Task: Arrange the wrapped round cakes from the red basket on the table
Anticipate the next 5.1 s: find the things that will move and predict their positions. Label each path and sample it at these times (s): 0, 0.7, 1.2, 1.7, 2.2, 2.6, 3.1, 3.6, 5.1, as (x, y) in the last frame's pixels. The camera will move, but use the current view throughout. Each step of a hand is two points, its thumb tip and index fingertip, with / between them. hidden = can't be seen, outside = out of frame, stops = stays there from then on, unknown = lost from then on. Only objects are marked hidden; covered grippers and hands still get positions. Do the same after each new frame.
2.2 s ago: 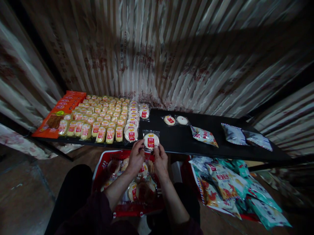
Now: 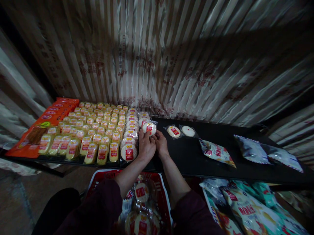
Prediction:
left hand: (151, 139)/(151, 132) (151, 137)/(153, 133) (150, 136)/(152, 132) (151, 136)/(151, 131) (150, 137)/(151, 134) (151, 144)/(152, 140) (149, 165)/(152, 160) (138, 195)/(144, 189) (136, 197)/(137, 196)

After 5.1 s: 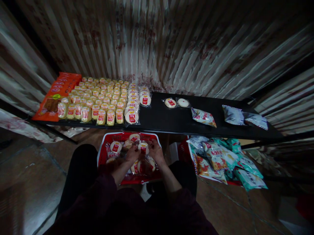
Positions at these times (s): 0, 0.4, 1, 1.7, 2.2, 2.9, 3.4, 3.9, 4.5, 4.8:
wrapped round white cake with red label: (143, 149) (141, 154) (132, 151) (138, 145) (143, 141) (138, 138) (137, 141) (137, 143) (146, 143) (147, 142)
left hand: (139, 150)/(139, 150) (135, 155)/(137, 153) (131, 153)/(130, 152) (133, 147)/(134, 142) (137, 142)/(136, 138) (140, 143)/(141, 142) (133, 142)/(134, 139) (134, 145)/(135, 143) (141, 149)/(143, 142) (139, 149)/(142, 141)

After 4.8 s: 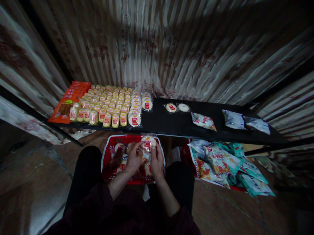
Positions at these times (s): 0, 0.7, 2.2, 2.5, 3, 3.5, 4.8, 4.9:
wrapped round white cake with red label: (148, 144) (150, 138) (152, 115) (152, 113) (150, 110) (148, 108) stops
left hand: (141, 150)/(144, 142) (141, 145)/(145, 138) (151, 126)/(152, 118) (152, 122)/(153, 116) (153, 117)/(153, 113) stops
right hand: (154, 147)/(152, 141) (155, 142)/(156, 137) (157, 118)/(158, 115) (156, 117)/(157, 114) (154, 114)/(154, 111) (152, 112)/(153, 110) stops

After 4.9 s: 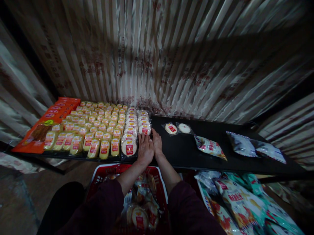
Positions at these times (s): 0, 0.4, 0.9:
left hand: (150, 140)/(149, 136) (150, 144)/(152, 140) (151, 167)/(154, 159)
right hand: (151, 137)/(151, 129) (153, 140)/(152, 132) (152, 161)/(147, 152)

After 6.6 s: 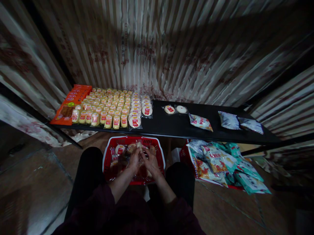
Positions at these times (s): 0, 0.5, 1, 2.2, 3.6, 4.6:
wrapped round white cake with red label: (139, 146) (144, 148) (147, 146) (153, 119) (149, 113) (148, 112)
left hand: (139, 148)/(141, 147) (142, 153)/(141, 146) (143, 150)/(142, 145) (148, 128)/(149, 120) unknown

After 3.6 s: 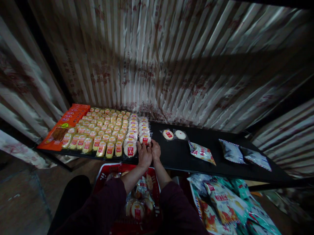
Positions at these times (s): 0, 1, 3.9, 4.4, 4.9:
wrapped round white cake with red label: hidden hidden (131, 196) (133, 193) (134, 190)
right hand: (150, 143)/(149, 140) (149, 143)/(149, 138) (135, 197)/(136, 191) unknown

